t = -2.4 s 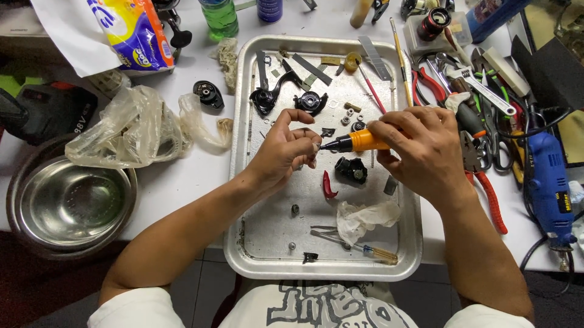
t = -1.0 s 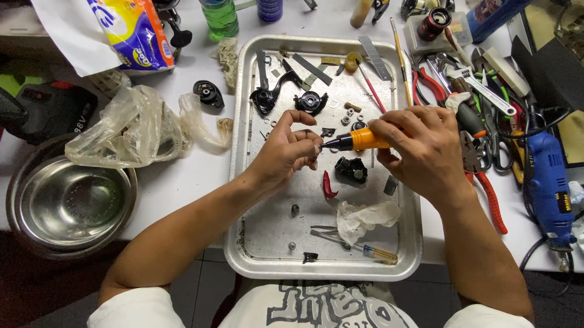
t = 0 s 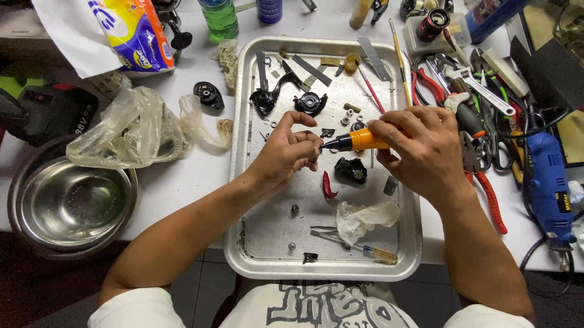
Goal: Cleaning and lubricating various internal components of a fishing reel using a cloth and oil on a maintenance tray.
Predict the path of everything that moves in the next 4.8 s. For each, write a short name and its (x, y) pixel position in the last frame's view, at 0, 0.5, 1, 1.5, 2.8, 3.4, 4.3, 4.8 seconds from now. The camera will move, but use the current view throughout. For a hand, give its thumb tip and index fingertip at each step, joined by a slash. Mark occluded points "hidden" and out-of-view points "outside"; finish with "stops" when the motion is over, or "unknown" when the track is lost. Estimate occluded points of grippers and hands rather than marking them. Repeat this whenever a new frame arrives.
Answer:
orange oil bottle with black nozzle: (371, 138) (384, 130) (373, 51) (325, 2) (324, 12) stops
left hand: (315, 152)/(312, 122) (315, 151)/(313, 121) (315, 148)/(311, 124) (309, 141)/(304, 118) (314, 153)/(312, 124) stops
right hand: (384, 142)/(367, 121) (380, 140)/(376, 116) (362, 63)/(374, 41) (319, 7)/outside (345, 164)/(339, 119) (344, 166)/(335, 122) (346, 163)/(334, 127) (355, 155)/(347, 119)

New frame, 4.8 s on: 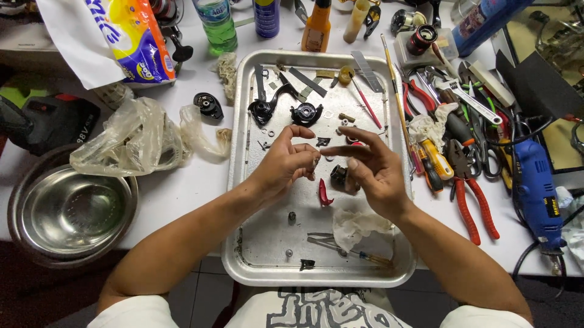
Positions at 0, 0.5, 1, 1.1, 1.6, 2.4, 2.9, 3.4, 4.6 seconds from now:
right hand: (349, 160)/(341, 126) (353, 157)/(340, 132) (351, 159)/(337, 135) (345, 162)/(334, 130) (351, 157)/(339, 130) (355, 156)/(340, 133) (356, 159)/(336, 138) (358, 156)/(336, 137) (360, 161)/(334, 148)

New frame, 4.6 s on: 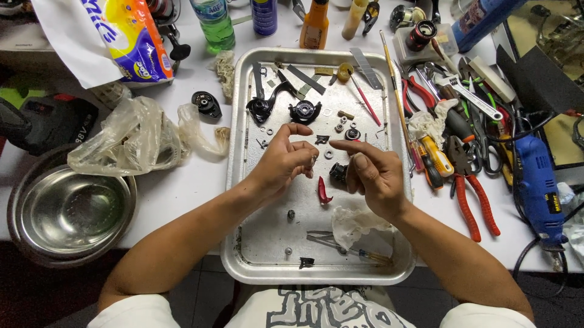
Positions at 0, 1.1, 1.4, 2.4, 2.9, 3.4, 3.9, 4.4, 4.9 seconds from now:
small metal ball bearing: (313, 159) (313, 160) (313, 161) (316, 158) (314, 157) (314, 156) (314, 156) (313, 155) (302, 142)
left hand: (311, 159)/(309, 131) (310, 160)/(309, 130) (311, 159)/(309, 130) (316, 158)/(311, 131) (315, 158)/(311, 131) (314, 159)/(310, 131) (315, 158)/(310, 131) (310, 154)/(307, 127) (300, 140)/(296, 118)
right hand: (358, 158)/(333, 146) (358, 154)/(336, 146) (355, 153)/(336, 146) (345, 165)/(326, 144) (343, 168)/(323, 139) (344, 167)/(324, 136) (343, 169)/(323, 140) (357, 135)/(342, 127) (314, 31)/(327, 6)

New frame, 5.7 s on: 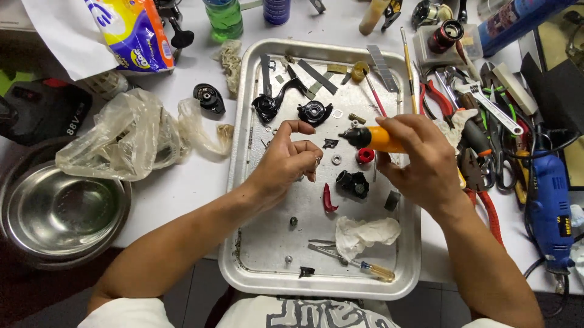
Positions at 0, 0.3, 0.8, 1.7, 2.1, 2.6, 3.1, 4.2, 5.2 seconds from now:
orange oil bottle with black nozzle: (385, 138) (373, 148) (369, 150) (371, 151) (387, 145) (379, 37) (328, 11) (358, 132) (357, 131)
right hand: (381, 145)/(378, 121) (384, 148)/(371, 127) (386, 147)/(369, 128) (389, 149)/(371, 129) (391, 145)/(383, 122) (368, 46)/(379, 19) (324, 13)/outside (363, 133)/(349, 113) (374, 121)/(353, 107)

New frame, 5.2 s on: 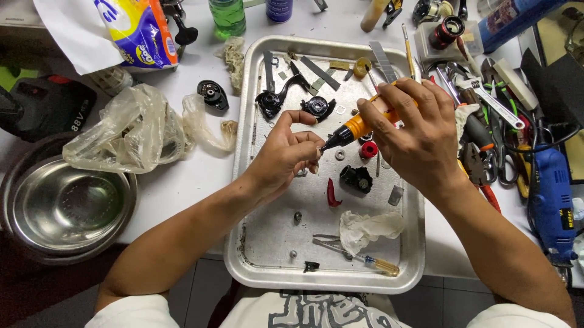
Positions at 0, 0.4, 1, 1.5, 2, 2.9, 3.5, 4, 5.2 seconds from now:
orange oil bottle with black nozzle: (365, 121) (365, 121) (371, 118) (354, 8) (334, 5) (340, 14) stops
small metal ball bearing: (319, 150) (319, 150) (320, 150) (317, 151) (317, 150) (324, 154) (327, 162) (327, 162) (331, 166)
left hand: (316, 153)/(313, 121) (316, 154)/(313, 121) (317, 155)/(313, 121) (315, 152)/(312, 124) (318, 147)/(312, 124) (321, 161)/(318, 128) (326, 165)/(322, 133) stops
right hand: (380, 113)/(359, 99) (379, 113)/(358, 98) (382, 112)/(363, 96) (349, 15)/outside (328, 6)/outside (366, 172)/(355, 122) (373, 165)/(353, 135) (378, 169)/(360, 130) (376, 171)/(352, 147)

